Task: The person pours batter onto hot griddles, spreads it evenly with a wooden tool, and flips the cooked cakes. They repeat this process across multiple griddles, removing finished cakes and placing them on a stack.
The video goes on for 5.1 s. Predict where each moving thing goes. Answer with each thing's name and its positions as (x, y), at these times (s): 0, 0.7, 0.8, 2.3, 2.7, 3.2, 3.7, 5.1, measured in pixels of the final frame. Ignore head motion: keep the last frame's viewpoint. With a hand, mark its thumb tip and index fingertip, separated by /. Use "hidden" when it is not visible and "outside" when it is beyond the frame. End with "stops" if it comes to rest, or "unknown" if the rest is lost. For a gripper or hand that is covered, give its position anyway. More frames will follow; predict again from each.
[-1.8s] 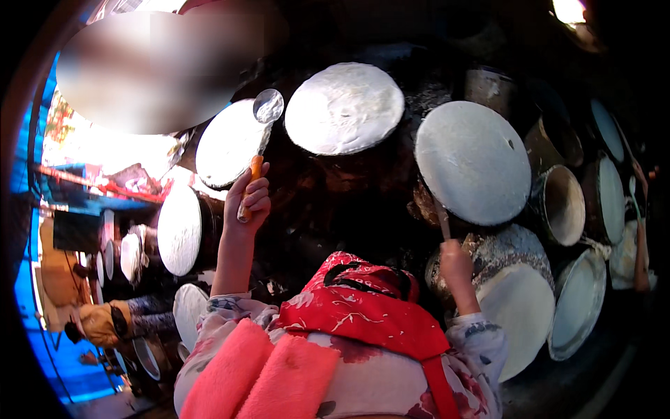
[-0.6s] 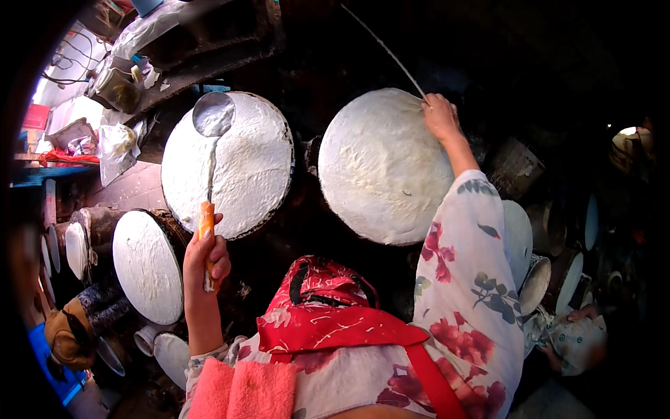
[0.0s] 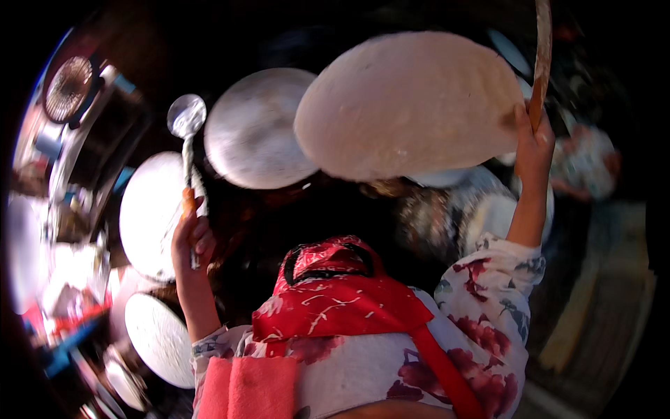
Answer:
metal ladle with orange handle: (188, 170) (345, 210) (342, 216) outside outside outside outside (268, 202)
long flat wooden spreader: (542, 58) (447, 226) (444, 230) (272, 346) (287, 349) (280, 377) (283, 392) (348, 161)
large round cooked pancake: (410, 107) (503, 250) (503, 251) hidden hidden hidden hidden (493, 238)
left hand: (188, 212)/(200, 198) (328, 240)/(345, 229) (324, 247)/(341, 236) outside (350, 416)/(349, 418) outside outside (281, 252)/(278, 237)
right hand: (518, 107)/(519, 101) (475, 267)/(476, 262) (471, 269)/(472, 263) (313, 328)/(315, 324) (333, 338)/(336, 334) (324, 359)/(326, 355) (320, 369)/(322, 365) (358, 193)/(352, 189)

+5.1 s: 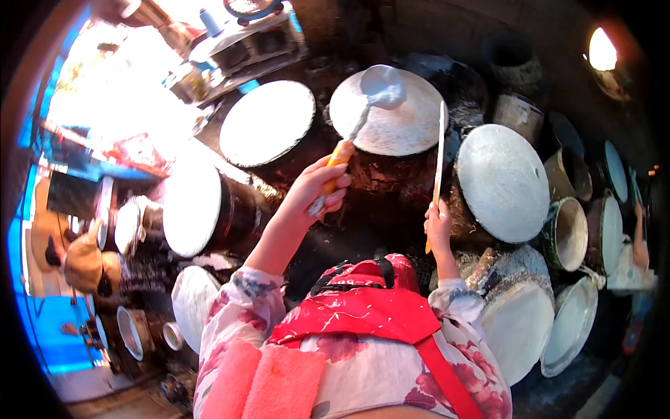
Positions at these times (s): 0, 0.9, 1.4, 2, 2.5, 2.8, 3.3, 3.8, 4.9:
metal ladle with orange handle: (357, 128) (387, 88) (360, 85) (340, 96) (320, 108) (314, 111) (328, 90) (305, 107) (313, 137)
long flat wooden spreader: (438, 173) (425, 132) (404, 107) (401, 106) (407, 100) (389, 98) (416, 85) (386, 96) (415, 107)
left hand: (342, 168)/(347, 161) (372, 117)/(377, 94) (343, 114)/(347, 94) (326, 130)/(323, 107) (314, 146)/(305, 123) (311, 151)/(303, 133) (327, 125)/(324, 119) (304, 135)/(307, 136) (315, 166)/(314, 166)
right hand: (431, 203)/(428, 199) (408, 158)/(413, 155) (397, 142)/(406, 137) (399, 141)/(406, 130) (415, 130)/(421, 116) (410, 132)/(411, 116) (424, 121)/(427, 104) (419, 121)/(413, 116) (445, 146)/(445, 143)

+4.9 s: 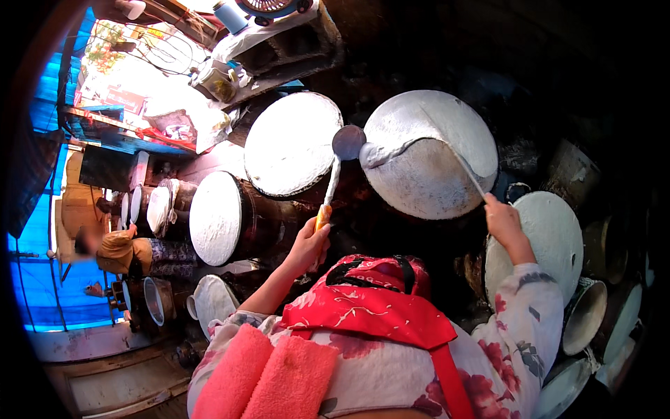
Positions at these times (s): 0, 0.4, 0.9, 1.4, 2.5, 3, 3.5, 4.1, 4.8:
metal ladle with orange handle: (331, 189) (338, 193) (316, 184) (288, 201) (313, 197) (334, 197) (331, 192) (333, 197) (340, 182)
long flat wooden spreader: (459, 157) (425, 196) (390, 218) (368, 204) (438, 221) (473, 202) (490, 199) (469, 187) (487, 199)
left hand: (329, 226)/(330, 221) (329, 242)/(325, 226) (306, 237)/(305, 215) (280, 242)/(288, 232) (300, 232)/(309, 230) (315, 236)/(325, 229) (313, 228)/(324, 223) (312, 227)/(324, 226) (327, 214)/(332, 212)
right hand: (481, 215)/(482, 210) (459, 248)/(462, 244) (385, 250)/(384, 246) (373, 248)/(376, 245) (429, 273)/(427, 273) (463, 251)/(464, 255) (462, 239)/(462, 240) (460, 227)/(460, 230) (458, 240)/(460, 243)

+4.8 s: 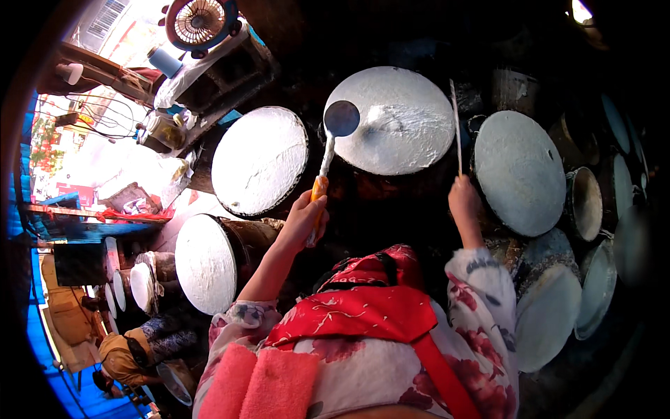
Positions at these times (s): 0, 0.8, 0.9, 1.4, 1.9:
metal ladle with orange handle: (327, 162) (318, 157) (300, 158) (285, 156) (248, 253)
long flat wooden spreader: (457, 136) (362, 151) (345, 137) (371, 167) (438, 160)
left hand: (326, 196)/(328, 195) (312, 188)/(319, 189) (301, 192)/(311, 189) (271, 202)/(292, 183) (250, 292)/(264, 271)
right hand: (449, 183)/(451, 186) (367, 192)/(373, 196) (363, 191)/(370, 194) (404, 189)/(410, 190) (440, 188)/(447, 192)

